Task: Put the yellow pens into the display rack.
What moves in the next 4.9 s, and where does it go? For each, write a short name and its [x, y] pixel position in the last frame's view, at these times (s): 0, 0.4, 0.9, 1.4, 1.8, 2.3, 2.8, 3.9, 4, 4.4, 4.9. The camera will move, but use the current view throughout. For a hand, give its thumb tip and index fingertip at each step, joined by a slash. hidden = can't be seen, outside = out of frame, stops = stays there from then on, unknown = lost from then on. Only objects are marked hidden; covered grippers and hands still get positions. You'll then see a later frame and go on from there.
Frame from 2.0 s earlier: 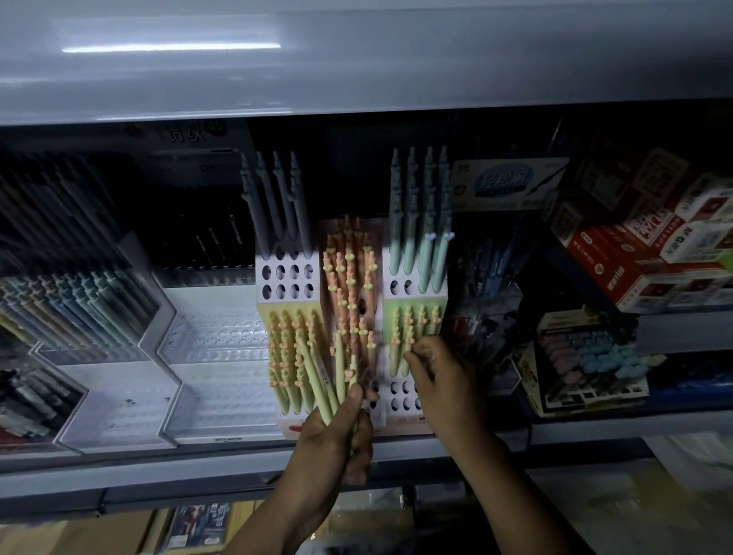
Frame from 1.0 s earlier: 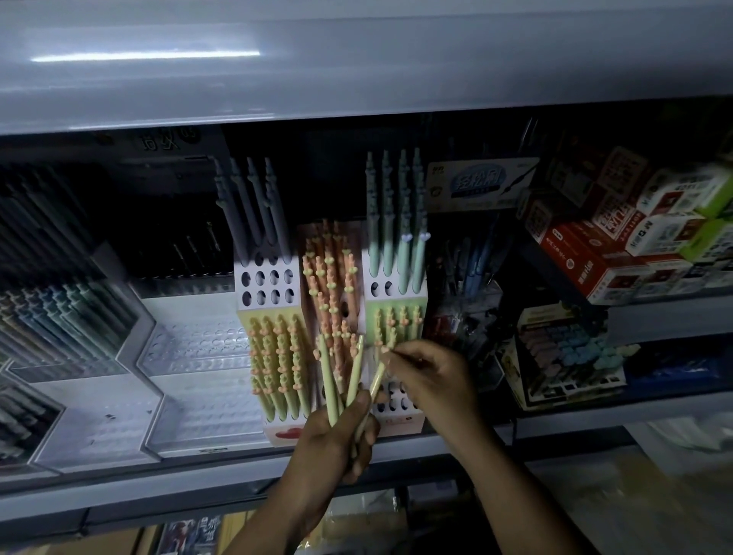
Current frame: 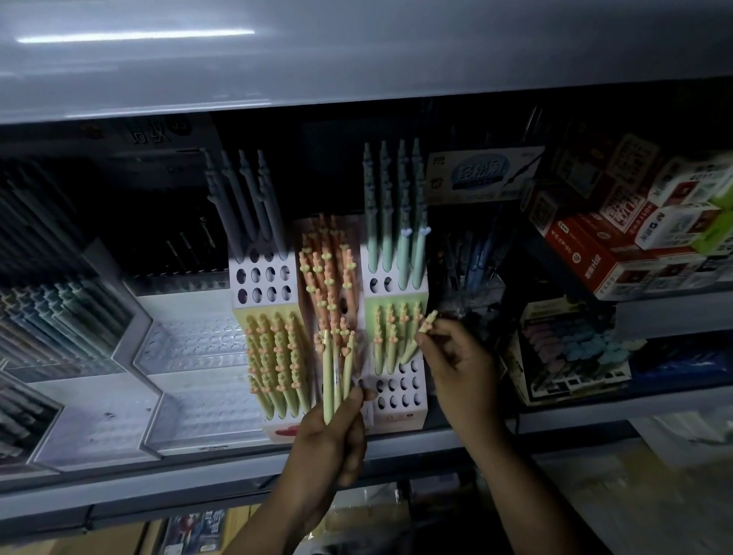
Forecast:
yellow pen with flower decorations: [418, 338] [404, 347] stops
yellow pen with flower decorations: hidden [357, 364] [347, 366] [367, 366] [429, 350] [421, 344] [415, 347] hidden hidden hidden hidden
yellow pen with flower decorations: hidden hidden hidden hidden hidden hidden [349, 366] [407, 358] [404, 359] [386, 364] [380, 357]
bunch of yellow pens: [336, 378] [331, 378] [321, 383] [337, 381] [343, 382] [343, 372] hidden hidden hidden hidden hidden
left hand: [363, 393]/[367, 436] [356, 391]/[376, 408] [346, 395]/[368, 410] [369, 392]/[369, 420] [370, 398]/[384, 413] [358, 397]/[358, 422] [356, 392]/[375, 401] [340, 398]/[351, 422] [336, 394]/[349, 420] [337, 392]/[355, 413] [342, 398]/[364, 409]
right hand: [419, 339]/[418, 333] [406, 342]/[409, 333] [404, 350]/[406, 351] [380, 370]/[377, 376] [440, 338]/[434, 336] [420, 341]/[425, 347] [410, 347]/[416, 344] [410, 356]/[415, 355] [406, 360]/[411, 357] [389, 367]/[390, 357] [381, 372]/[381, 361]

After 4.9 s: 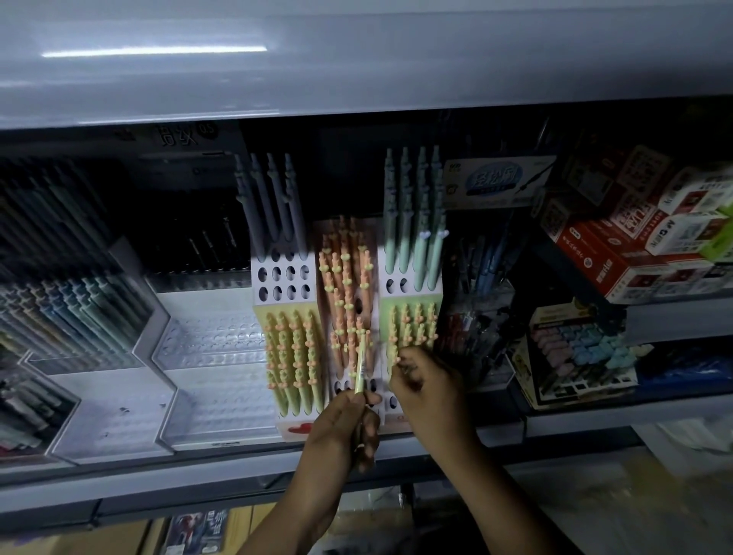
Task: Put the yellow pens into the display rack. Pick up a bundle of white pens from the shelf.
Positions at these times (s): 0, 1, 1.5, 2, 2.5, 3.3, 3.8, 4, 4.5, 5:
yellow pen with flower decorations: [360, 366] [395, 382] [425, 360] [405, 367] [401, 369] hidden hidden hidden hidden hidden
left hand: [358, 395]/[379, 407] [401, 409]/[403, 400] [370, 414]/[373, 413] [362, 402]/[367, 402] [340, 413]/[346, 408] unknown
right hand: [395, 371]/[395, 361] [390, 378]/[396, 384] [427, 357]/[428, 357] [403, 369]/[411, 363] [406, 381]/[409, 374] unknown

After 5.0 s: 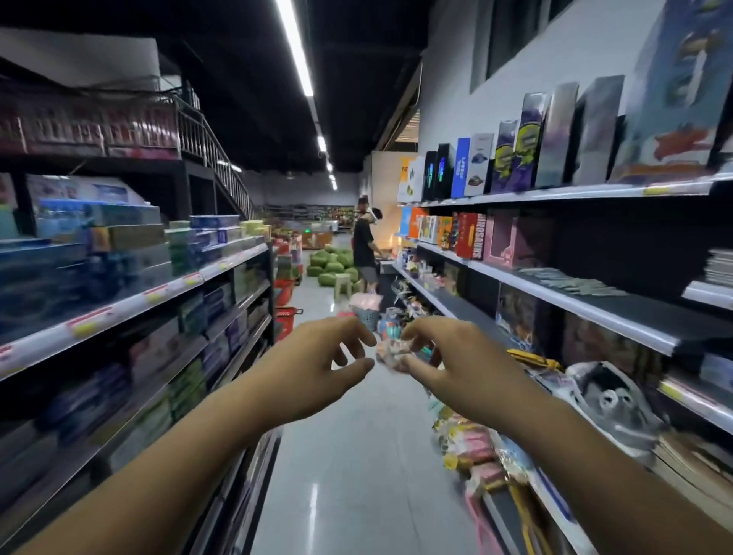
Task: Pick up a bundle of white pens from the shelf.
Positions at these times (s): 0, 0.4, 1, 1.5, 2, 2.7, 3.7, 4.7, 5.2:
left hand: [375, 359]/[378, 344] [378, 278]/[379, 273] [459, 256]/[462, 254] [529, 266]/[533, 264] [546, 283]/[558, 278] [565, 285]/[577, 283] [573, 286]/[579, 281] [576, 278]/[571, 276] [577, 275]/[577, 276]
right hand: [399, 354]/[399, 339] [396, 276]/[397, 271] [474, 257]/[477, 254] [547, 265]/[550, 263] [583, 272]/[581, 272] [592, 277]/[583, 280] [588, 280]/[582, 281] [594, 277]/[592, 277] [592, 274]/[591, 275]

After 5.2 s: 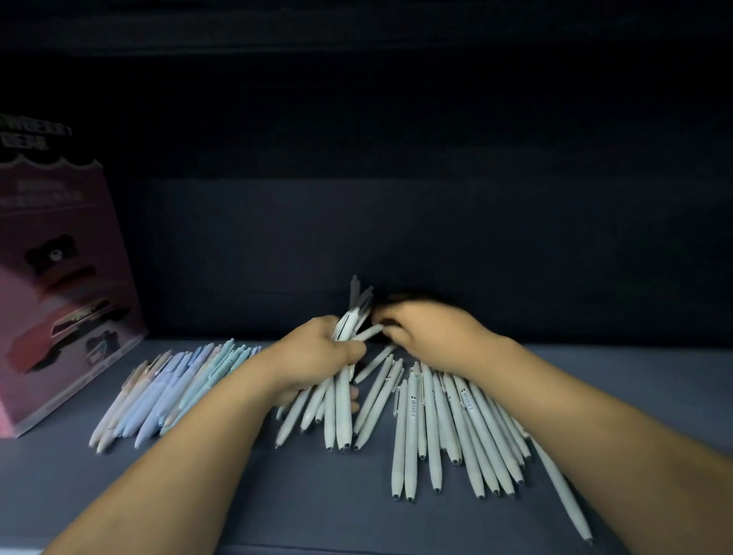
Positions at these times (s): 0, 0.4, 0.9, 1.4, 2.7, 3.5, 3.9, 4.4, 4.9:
bundle of white pens: [336, 372] [339, 363] [320, 334] [317, 331] [324, 327] [330, 282] [339, 289] [352, 321] [352, 328]
white pen: [376, 363] [376, 363] [358, 367] [376, 290] [337, 305] hidden hidden hidden hidden
left hand: [364, 351]/[357, 351] [362, 352]/[360, 345] [335, 314]/[338, 325] [336, 309]/[335, 309] [354, 281]/[361, 294] [348, 292]/[342, 306] [356, 299]/[355, 308] [362, 333]/[376, 334] [370, 335]/[382, 319]
right hand: [385, 327]/[371, 329] [375, 302]/[365, 281] [374, 361]/[359, 361] [372, 307]/[362, 304] [343, 308]/[351, 294] [324, 287]/[329, 275] [324, 289]/[335, 270] [326, 306]/[331, 299] [310, 300]/[331, 282]

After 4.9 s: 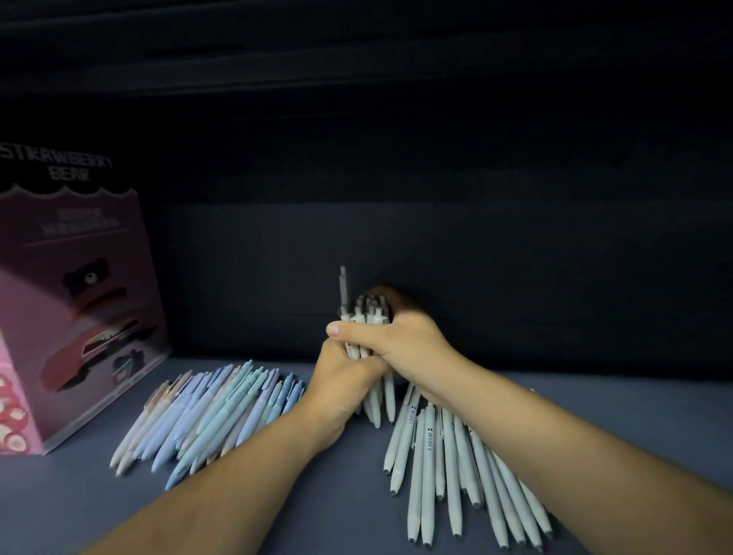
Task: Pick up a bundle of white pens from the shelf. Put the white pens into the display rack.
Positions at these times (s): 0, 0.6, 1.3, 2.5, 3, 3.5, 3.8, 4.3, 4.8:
bundle of white pens: [369, 355] [386, 352] [394, 331] hidden hidden hidden hidden hidden hidden
left hand: [387, 362]/[399, 346] [416, 386]/[415, 370] [403, 376]/[394, 376] unknown
right hand: [327, 326]/[349, 308] [364, 316]/[375, 301] [374, 296]/[398, 283] unknown

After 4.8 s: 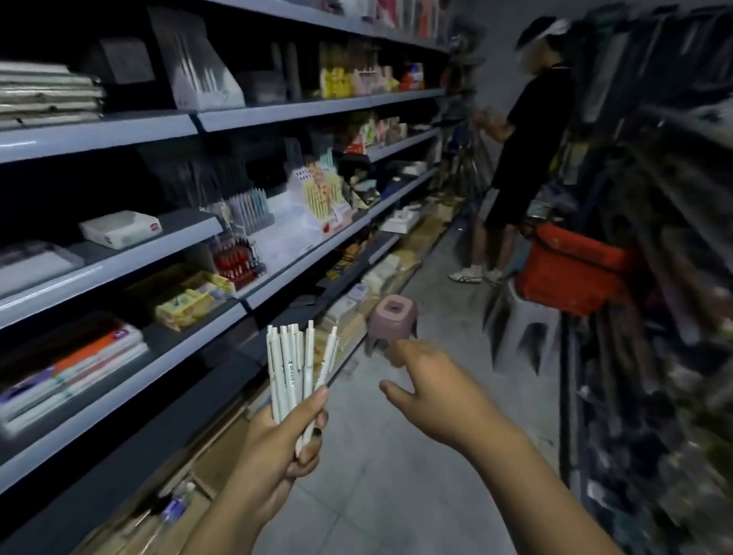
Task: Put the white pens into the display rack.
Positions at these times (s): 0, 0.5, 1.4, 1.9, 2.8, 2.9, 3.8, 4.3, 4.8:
bundle of white pens: [297, 378] [323, 245] [296, 207] [270, 204] [261, 206] stops
white pen: hidden [342, 219] [319, 181] [289, 173] [271, 194] stops
white pen: hidden hidden [300, 201] [274, 198] [264, 198] [264, 198] [267, 197] [269, 197] [274, 187]
left hand: [328, 393]/[325, 393] [340, 247]/[337, 261] [310, 204]/[315, 215] [283, 204]/[290, 212] [273, 205]/[283, 213] stops
right hand: [381, 378]/[387, 354] [359, 247]/[359, 241] [312, 196]/[315, 200] [285, 185]/[286, 189] [265, 209]/[272, 208] [264, 210]/[270, 210] [269, 209]/[268, 208] [272, 199]/[272, 201] [274, 188]/[276, 190]

